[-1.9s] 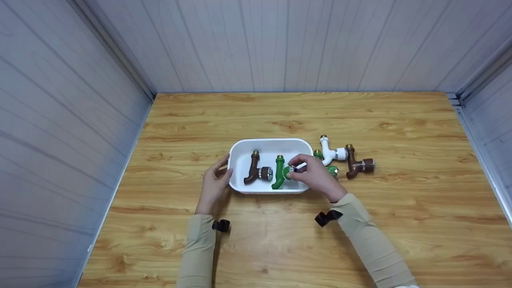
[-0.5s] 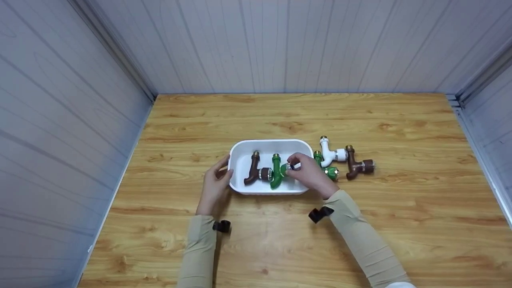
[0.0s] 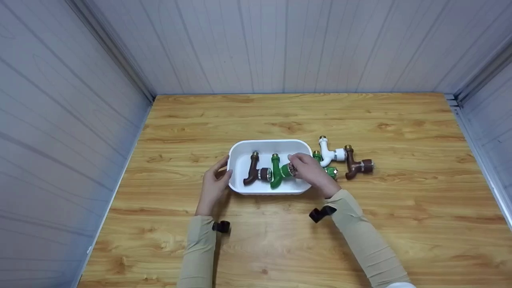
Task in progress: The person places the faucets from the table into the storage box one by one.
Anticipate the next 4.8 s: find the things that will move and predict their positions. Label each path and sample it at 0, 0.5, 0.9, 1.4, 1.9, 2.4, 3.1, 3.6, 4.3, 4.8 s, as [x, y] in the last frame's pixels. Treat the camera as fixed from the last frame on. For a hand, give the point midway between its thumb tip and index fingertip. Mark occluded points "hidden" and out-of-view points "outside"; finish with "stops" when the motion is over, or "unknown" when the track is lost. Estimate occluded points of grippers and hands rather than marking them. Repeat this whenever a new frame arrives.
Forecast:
right hand: [285, 158] [290, 151] [287, 155] [288, 155] [290, 156] [295, 157] [306, 158] [317, 158] [334, 159] [344, 160]

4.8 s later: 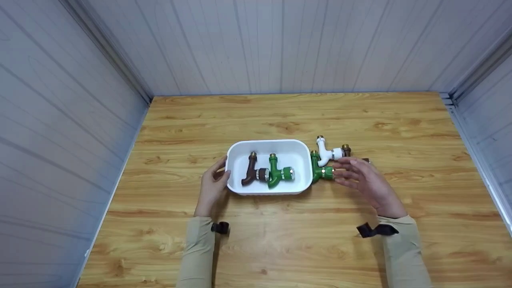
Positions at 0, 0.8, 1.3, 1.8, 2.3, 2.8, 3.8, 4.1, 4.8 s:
brown faucet: [348, 154] [348, 154] [348, 154] [348, 154] [348, 154] [348, 154] [348, 154] [352, 164] [352, 166]
right hand: [342, 159] [362, 159] [373, 159] [377, 156] [377, 151] [372, 151] [366, 156] [364, 158] [362, 160]

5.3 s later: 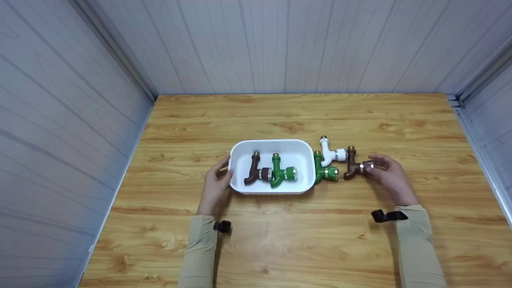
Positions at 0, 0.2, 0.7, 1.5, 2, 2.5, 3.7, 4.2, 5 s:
brown faucet: [355, 166] [355, 166] [354, 167] [361, 166] [355, 163] [347, 163] [322, 166] [308, 167] [297, 169]
right hand: [365, 161] [365, 161] [366, 163] [373, 163] [366, 160] [359, 158] [334, 161] [319, 160] [308, 162]

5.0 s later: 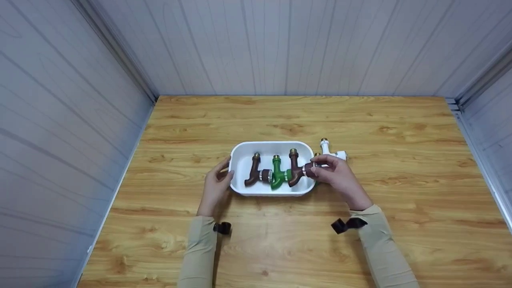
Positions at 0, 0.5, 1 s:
brown faucet: [298, 170] [291, 172] [283, 173]
right hand: [308, 164] [302, 165] [293, 167]

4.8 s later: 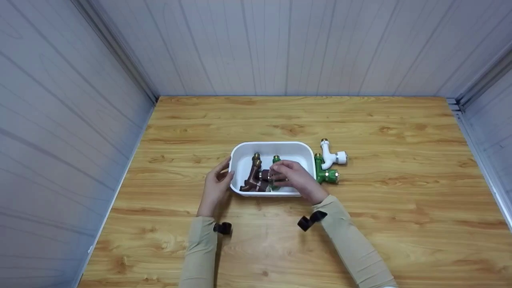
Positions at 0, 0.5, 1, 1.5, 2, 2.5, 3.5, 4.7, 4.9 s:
right hand: [269, 166] [270, 166] [275, 165] [285, 163] [298, 161] [309, 161] [335, 163] [353, 163] [355, 162]

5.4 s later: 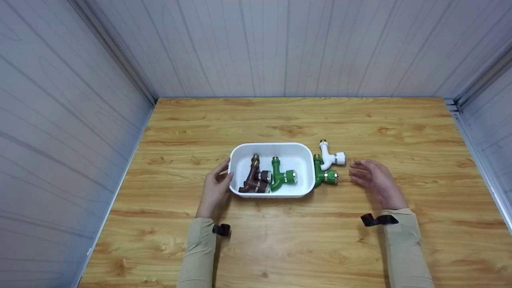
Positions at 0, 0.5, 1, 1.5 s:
right hand: [356, 160] [353, 157] [352, 154] [348, 149]

